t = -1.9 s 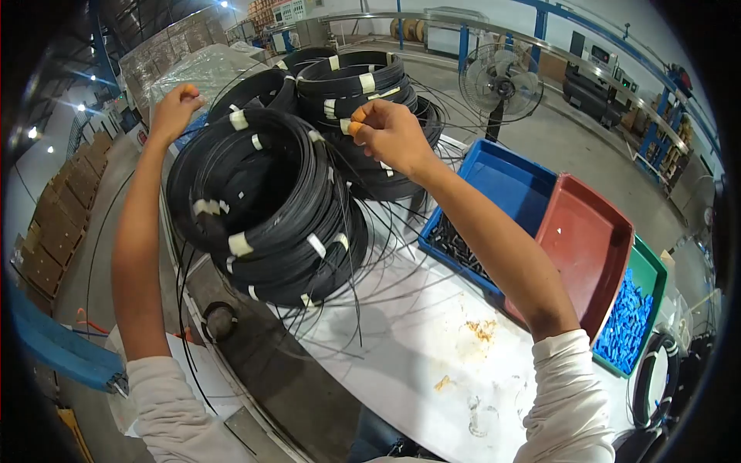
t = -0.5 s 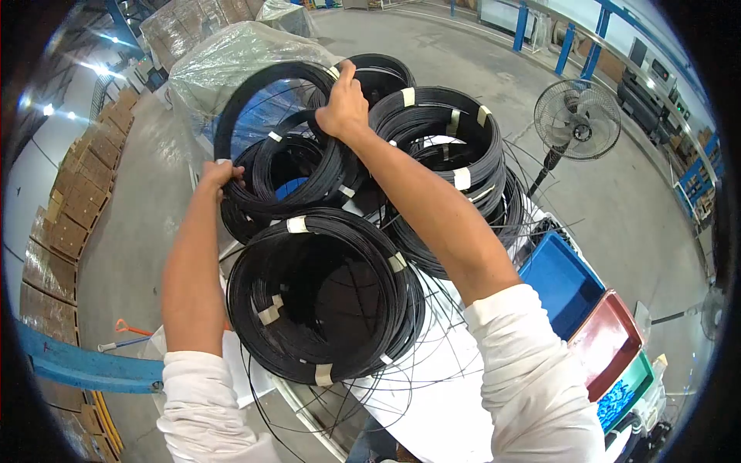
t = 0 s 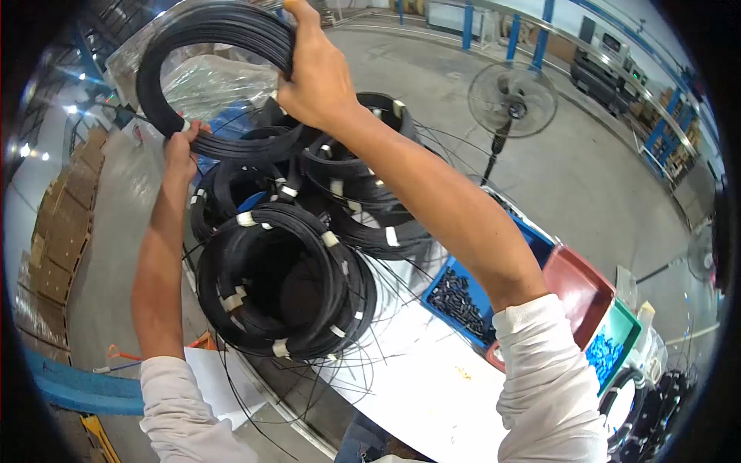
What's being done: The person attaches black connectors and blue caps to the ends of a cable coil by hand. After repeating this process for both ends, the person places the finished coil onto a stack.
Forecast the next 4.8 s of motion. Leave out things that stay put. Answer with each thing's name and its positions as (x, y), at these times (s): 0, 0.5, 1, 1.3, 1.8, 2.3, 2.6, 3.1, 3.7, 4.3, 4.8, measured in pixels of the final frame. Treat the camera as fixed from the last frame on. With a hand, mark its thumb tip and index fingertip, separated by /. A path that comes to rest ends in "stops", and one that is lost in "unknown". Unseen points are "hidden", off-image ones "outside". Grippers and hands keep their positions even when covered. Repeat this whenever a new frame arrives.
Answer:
black cable coil with tape bands: (226, 79) (291, 0) (478, 79) (507, 88) (511, 91) (575, 139) (635, 227) (655, 369) hidden (613, 454) outside
black cable coil with tape bands: (227, 87) (291, 12) (291, 349) (303, 372) (286, 363) (247, 239) (248, 247) (249, 233) (249, 231) (275, 261) (275, 267)
left hand: (195, 120)/(183, 112) (219, 2)/outside (277, 329)/(227, 338) (294, 332)/(250, 344) (271, 341)/(254, 356) (259, 167)/(268, 159) (262, 167)/(266, 154) (275, 169)/(283, 161) (302, 162)/(304, 158) (377, 207)/(359, 167) (488, 323)/(480, 325)

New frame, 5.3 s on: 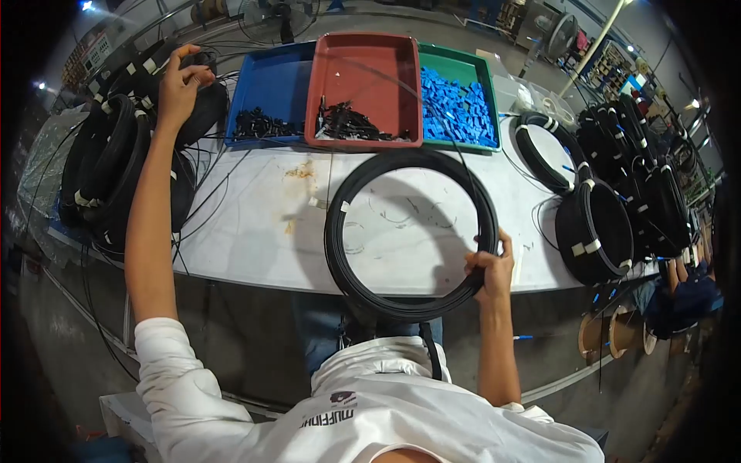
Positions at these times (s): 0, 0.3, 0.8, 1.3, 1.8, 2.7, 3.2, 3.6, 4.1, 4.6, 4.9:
black cable coil with tape bands: (411, 234) (405, 249) (389, 243) (389, 243) (389, 243) (389, 243) (387, 258) (386, 267) (385, 276) (386, 264) (379, 267)
left hand: (208, 67)/(199, 49) (215, 89)/(209, 66) (216, 81)/(215, 54) (146, 132)/(123, 97) (144, 141)/(127, 90) (145, 135)/(140, 89) unknown
right hand: (475, 258)/(491, 226) (463, 266)/(480, 245) (429, 144)/(440, 93) (187, 116)/(180, 102) (158, 121)/(160, 117) outside unknown

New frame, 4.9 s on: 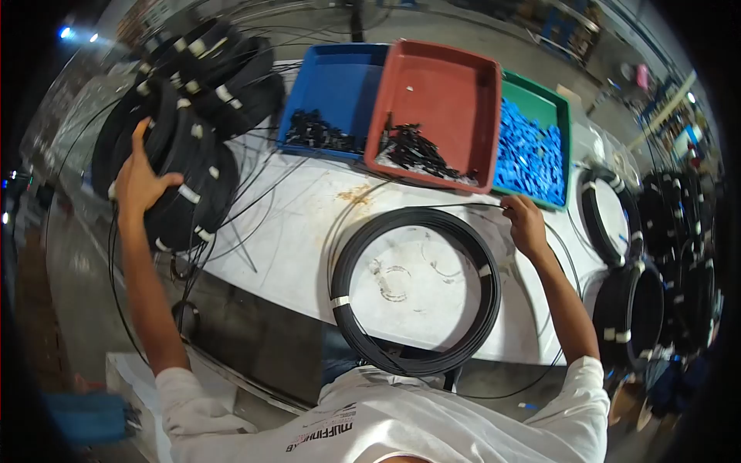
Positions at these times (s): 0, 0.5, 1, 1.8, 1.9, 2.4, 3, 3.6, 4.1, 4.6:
black cable coil with tape bands: (415, 291) (409, 291) (409, 290) (422, 308) (424, 312) (417, 320) (416, 319) (407, 311) (404, 302) (402, 308)
short black connector boot: hidden hidden hidden hidden hidden hidden (310, 112) (300, 104) (315, 105) (338, 125)
left hand: (173, 180)/(145, 118) (164, 182)/(144, 135) (425, 207)/(434, 167) (397, 171)/(394, 148) (364, 146)/(361, 132) (328, 126)/(319, 110) (311, 116)/(307, 104) (299, 101)/(301, 94) (318, 112)/(314, 106) (332, 125)/(343, 119)
right hand: (508, 209)/(505, 199) (501, 222)/(509, 213) (505, 208)/(514, 207) (437, 191)/(431, 183) (443, 190)/(436, 183) (443, 203)/(437, 195) (442, 206)/(438, 197) (453, 208)/(445, 200) (464, 203)/(456, 193) (467, 202)/(459, 194)

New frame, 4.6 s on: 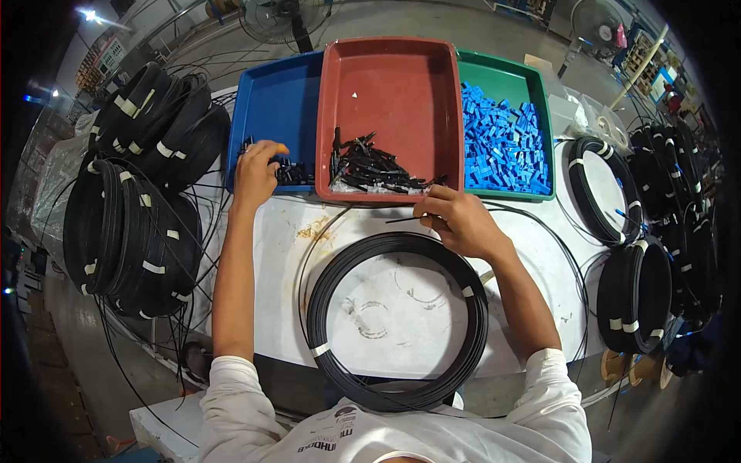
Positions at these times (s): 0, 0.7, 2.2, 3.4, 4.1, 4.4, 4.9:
short black connector boot: (279, 160) (271, 166) (398, 224) (397, 228) (407, 237) (407, 236) hidden
left hand: (273, 161)/(283, 151) (264, 167)/(274, 159) (398, 232)/(397, 219) (395, 234)/(394, 223) (398, 238)/(396, 226) (398, 234)/(385, 209) (370, 167)/(380, 160)
right hand: (435, 222)/(423, 216) (435, 224)/(425, 219) (452, 234)/(452, 227) (427, 235)/(421, 225) (415, 244)/(415, 231) (411, 246)/(410, 232) (413, 256)/(407, 247)

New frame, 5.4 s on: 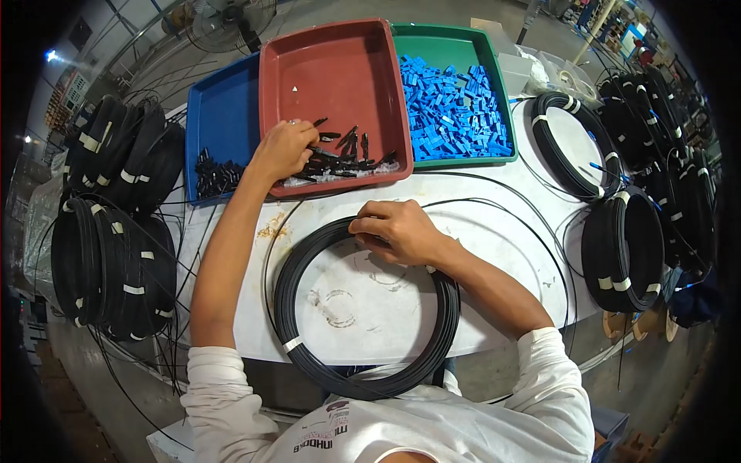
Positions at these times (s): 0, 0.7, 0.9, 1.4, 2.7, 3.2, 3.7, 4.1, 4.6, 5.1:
black cable coil with tape bands: (367, 307) (369, 317) (366, 318) (360, 319) (358, 324) (359, 321) (358, 323) (359, 320) (360, 322) (354, 322)
long black connector body: (315, 144) (335, 189) (353, 207) (353, 200) (351, 210) (351, 207) (350, 213) (354, 210) (354, 203) (346, 210)
left hand: (308, 149)/(316, 142) (332, 202)/(326, 187) (347, 218)/(342, 207) (350, 206)/(345, 187) (351, 218)/(342, 200) (348, 217)/(341, 197) (360, 225)/(341, 199) (357, 218)/(340, 205) (355, 209)/(350, 195) (351, 218)/(341, 200)
right hand: (365, 240)/(356, 230) (378, 200)/(377, 192) (372, 209)/(366, 194) (364, 212)/(363, 201) (358, 222)/(358, 216) (363, 214)/(361, 209) (356, 221)/(354, 217) (363, 219)/(357, 211) (364, 214)/(362, 208) (381, 212)/(373, 202)

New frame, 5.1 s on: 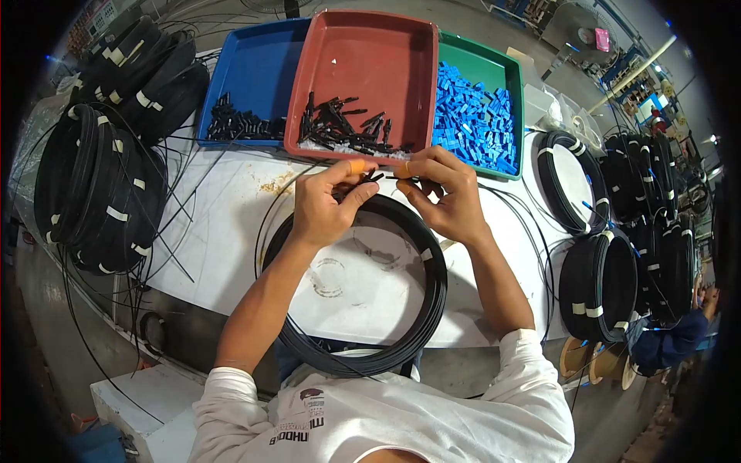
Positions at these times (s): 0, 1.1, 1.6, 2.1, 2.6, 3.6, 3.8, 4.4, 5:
long black connector body: (369, 177) (380, 199) (379, 198) (366, 195) (354, 192) (369, 197) (371, 196) (372, 186) (381, 197)
left hand: (373, 186)/(367, 167) (365, 196)/(367, 193) (369, 197)/(371, 192) (373, 205)/(369, 199) (371, 198)/(341, 174) (362, 195)/(350, 167) (363, 195)/(358, 168) (372, 185)/(361, 164) (361, 196)/(370, 181)
right hand: (405, 185)/(401, 173) (399, 206)/(396, 195) (395, 205)/(395, 196) (397, 209)/(394, 196) (410, 203)/(407, 183) (396, 211)/(391, 200) (399, 208)/(393, 198) (397, 191)/(399, 185) (390, 201)/(390, 190)

